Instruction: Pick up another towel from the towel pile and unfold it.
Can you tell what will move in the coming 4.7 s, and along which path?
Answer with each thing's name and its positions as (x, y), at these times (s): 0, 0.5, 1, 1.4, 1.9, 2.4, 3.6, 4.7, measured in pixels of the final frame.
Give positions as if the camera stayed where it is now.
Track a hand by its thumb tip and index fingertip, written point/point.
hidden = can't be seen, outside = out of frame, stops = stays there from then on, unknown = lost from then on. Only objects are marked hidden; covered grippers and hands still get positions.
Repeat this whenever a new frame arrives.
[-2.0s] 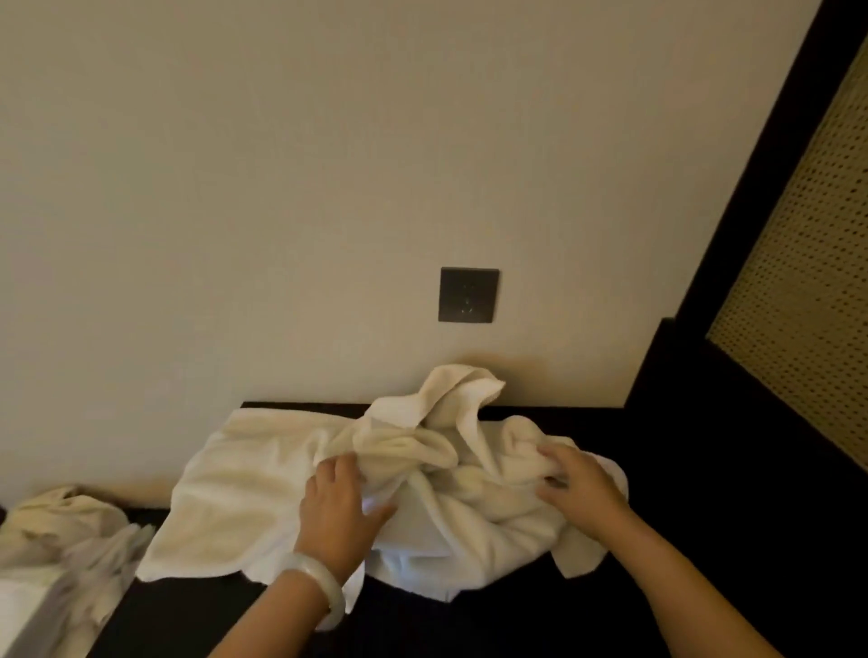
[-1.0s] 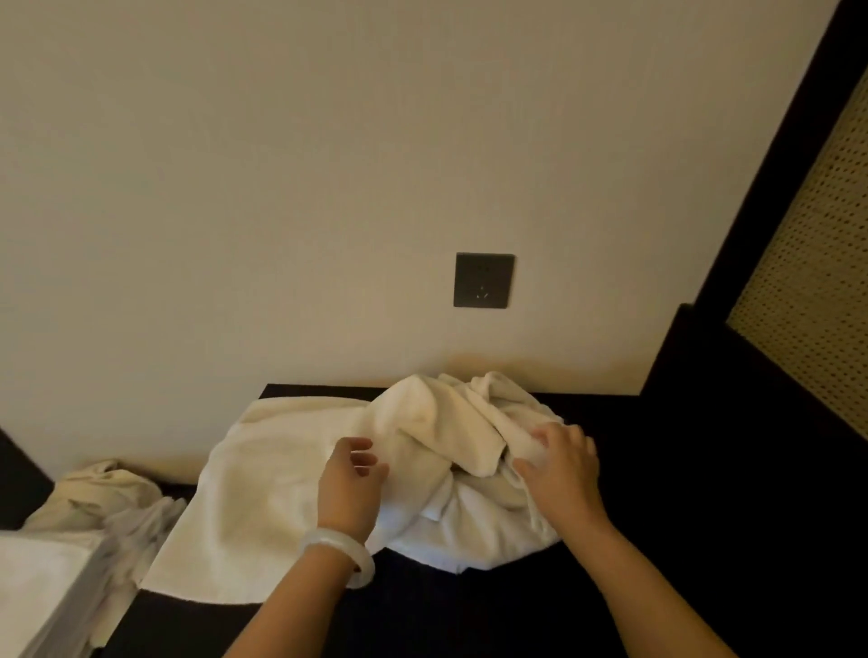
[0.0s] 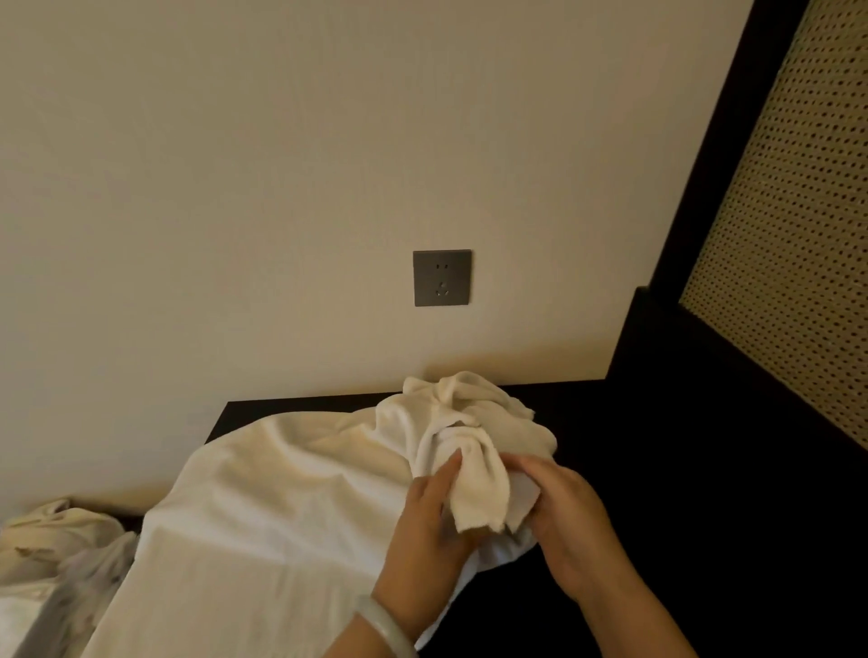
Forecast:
large white towel: (332, 516) (373, 488) (416, 506) (468, 482) (488, 487) (466, 467) (412, 399) (341, 9)
left hand: (489, 518)/(470, 454) (508, 475)/(521, 432) (542, 498)/(563, 485) (492, 427)/(483, 420) (526, 426)/(520, 421) (505, 391)/(495, 384) (359, 354)/(334, 354) outside
right hand: (512, 459)/(489, 460) (583, 506)/(565, 491) (644, 512)/(619, 502) (662, 546)/(635, 534) (659, 536)/(631, 525) (611, 553)/(604, 554) (546, 175)/(542, 178) outside

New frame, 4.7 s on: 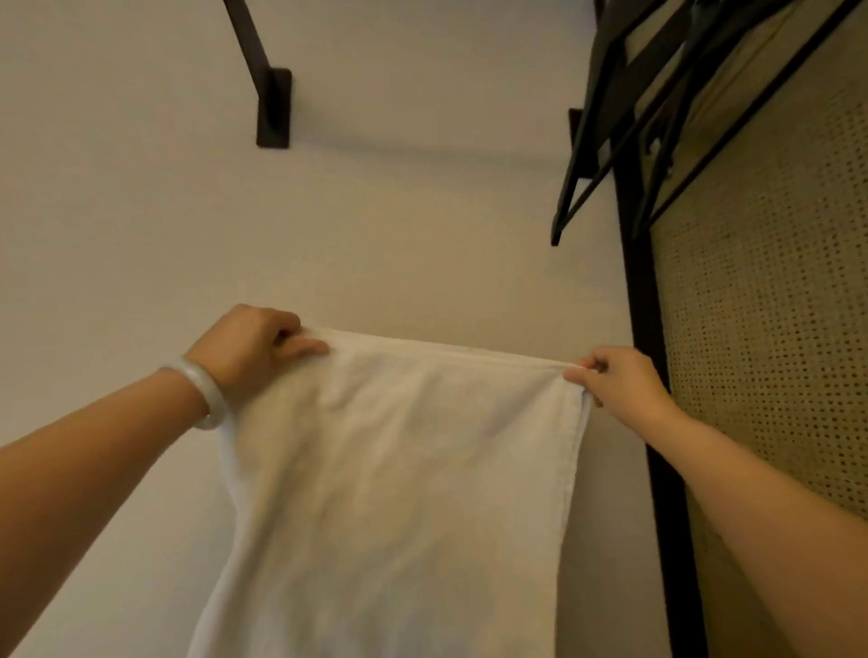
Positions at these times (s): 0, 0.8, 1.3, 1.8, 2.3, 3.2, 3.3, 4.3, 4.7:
large white towel: (407, 516) (405, 572) (392, 575) (422, 568) (422, 493) outside outside outside outside
left hand: (324, 338)/(278, 356) (301, 440)/(259, 458) (303, 437)/(264, 459) (321, 431)/(293, 436) (307, 272)/(300, 276) outside outside (267, 512)/(269, 520) outside
right hand: (564, 370)/(575, 377) (574, 416)/(583, 419) (586, 423)/(590, 415) (585, 421)/(589, 419) (596, 292)/(593, 295) outside outside (618, 523)/(626, 513) outside

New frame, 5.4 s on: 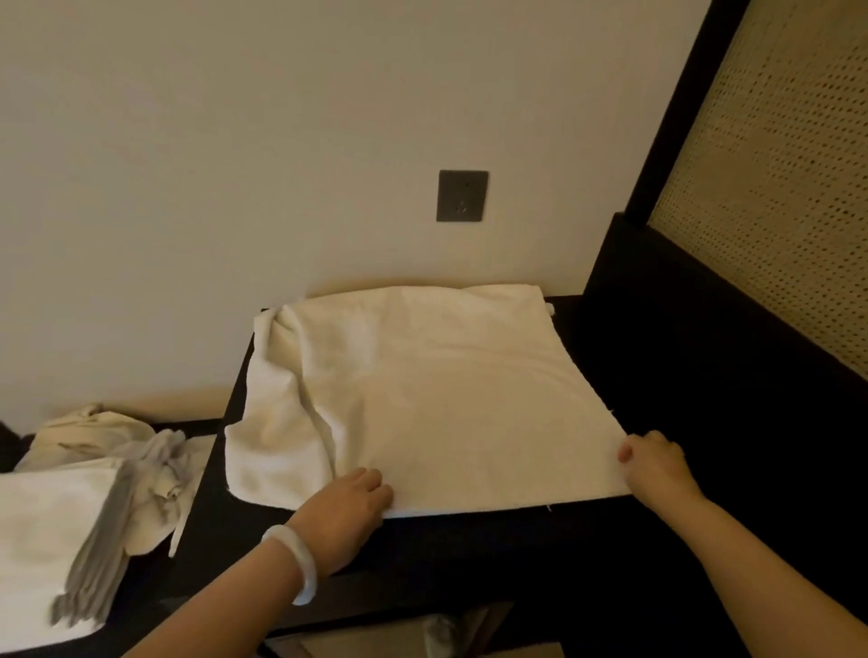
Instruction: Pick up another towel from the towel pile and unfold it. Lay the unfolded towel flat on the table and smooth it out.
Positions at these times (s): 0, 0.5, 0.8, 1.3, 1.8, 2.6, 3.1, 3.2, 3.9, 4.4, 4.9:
large white towel: (420, 403) (428, 405) (435, 406) (437, 406) (409, 416) (396, 423) (400, 419) (399, 420) (423, 447) stops
left hand: (387, 508)/(393, 496) (356, 508)/(351, 475) (248, 492)/(211, 453) (263, 453)/(259, 446) (148, 558)/(158, 531) (263, 557)/(269, 531) (251, 569)/(256, 569) (252, 556)/(255, 557) (306, 504)/(304, 477) (232, 422)/(239, 439) (203, 452)/(192, 436)
right hand: (639, 467)/(624, 460) (489, 468)/(492, 431) (393, 438)/(397, 406) (388, 447)/(392, 412) (391, 449)/(394, 412) (356, 507)/(348, 498) (367, 548)/(373, 551) (374, 515)/(375, 531) (479, 464)/(486, 434) (403, 439)/(406, 401) (402, 436)/(403, 399)

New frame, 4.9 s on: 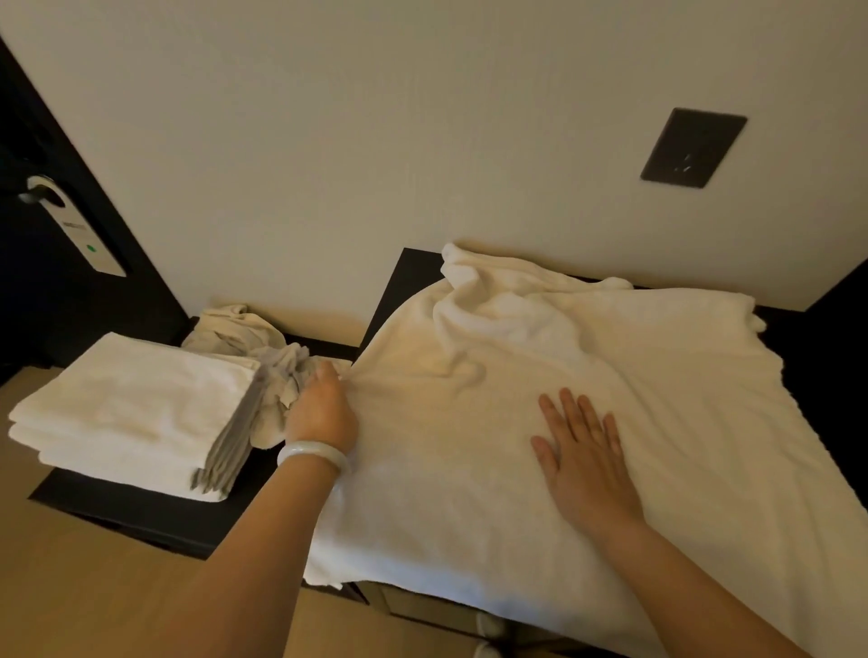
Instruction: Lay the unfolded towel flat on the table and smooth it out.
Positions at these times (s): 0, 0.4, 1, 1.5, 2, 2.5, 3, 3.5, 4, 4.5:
large white towel: (570, 454) (560, 443) (552, 444) (558, 435) (557, 440) (558, 439) (569, 439) (570, 445) (599, 458) (607, 450)
left hand: (334, 388)/(326, 368) (520, 439)/(524, 392) (640, 485)/(654, 469) (622, 457)/(641, 456) (587, 425)/(594, 430) (593, 429)/(584, 435) (571, 449)/(576, 442) (531, 412)/(525, 405) (490, 474)/(485, 423) (419, 385)/(381, 364)
right hand: (538, 434)/(546, 390) (602, 428)/(597, 393) (816, 506)/(835, 513) (844, 518)/(856, 524) (840, 504)/(848, 508) (846, 504)/(855, 509) (846, 506)/(856, 513) (833, 488)/(853, 481) (740, 523)/(738, 473) (564, 435)/(565, 400)

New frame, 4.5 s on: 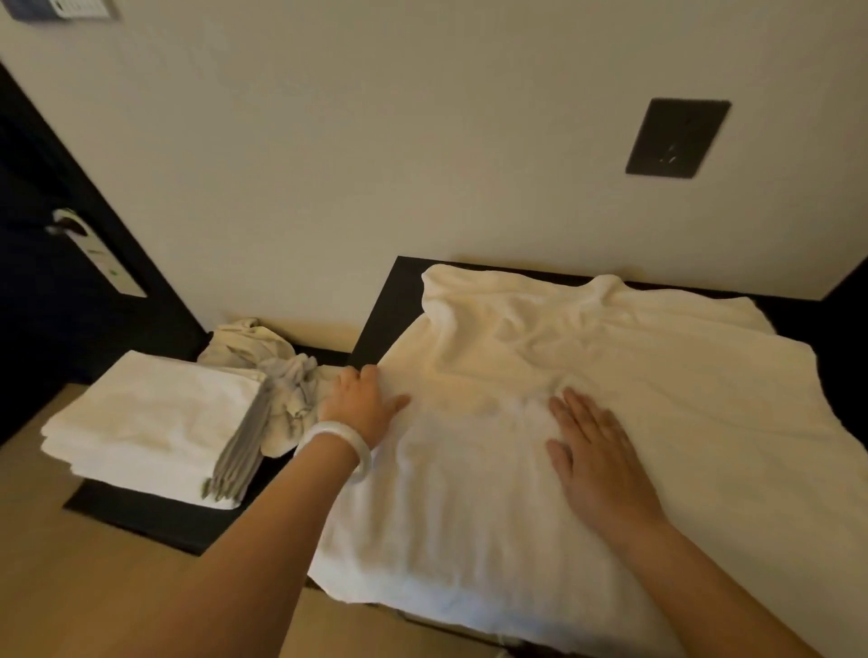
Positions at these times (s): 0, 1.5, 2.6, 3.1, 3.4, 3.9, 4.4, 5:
large white towel: (597, 454) (586, 442) (549, 380) (537, 360) (537, 358) (536, 358) (537, 368) (541, 364)
left hand: (406, 393)/(371, 373) (461, 450)/(450, 397) (373, 323)/(367, 327) (397, 281)/(405, 271) (391, 283)/(394, 271) (399, 272)/(386, 268) (400, 278)/(393, 274) (474, 327)/(469, 296)
right hand: (552, 440)/(555, 403) (593, 440)/(598, 425) (548, 320)/(543, 310) (530, 318)/(538, 303) (541, 310)/(541, 297) (536, 316)/(546, 316) (545, 293)/(554, 294) (492, 320)/(495, 294)

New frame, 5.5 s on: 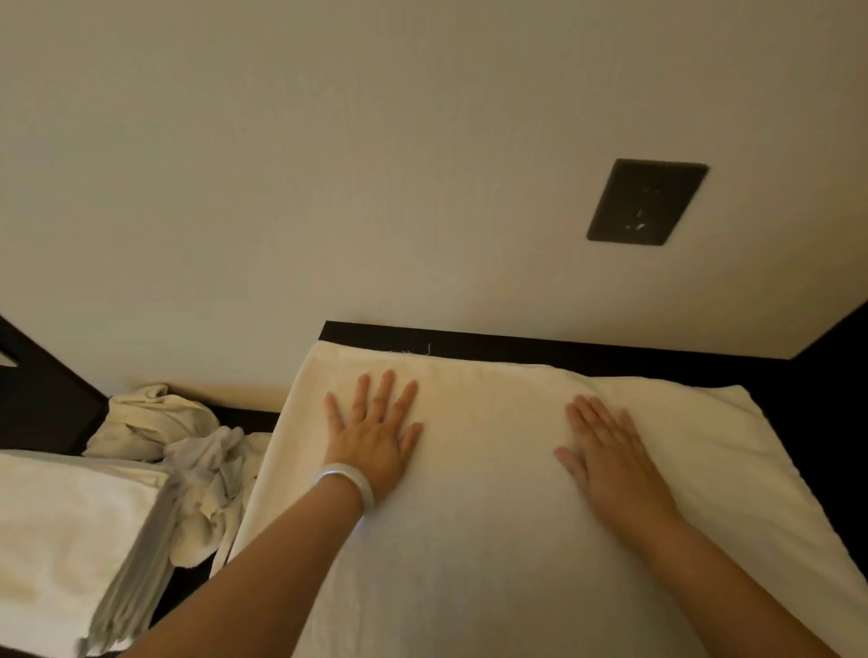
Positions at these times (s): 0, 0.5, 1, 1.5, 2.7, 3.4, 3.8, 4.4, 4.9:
large white towel: (529, 516) (498, 498) (514, 485) (521, 503) (530, 468) (544, 480) (535, 471) (532, 470) (528, 473)
left hand: (414, 420)/(408, 376) (586, 460)/(577, 409) (587, 456)/(576, 404) (580, 445)/(556, 390) (583, 386)/(582, 361) (546, 374)/(537, 372) (518, 366)/(511, 370) (526, 360)/(514, 368) (523, 379)/(513, 372)
right hand: (563, 438)/(576, 391) (736, 431)/(715, 416) (725, 395)/(721, 397) (691, 481)/(689, 502) (709, 416)/(695, 402) (743, 476)/(736, 472) (746, 398)/(746, 411) (728, 374)/(740, 388) (735, 379)/(741, 385)

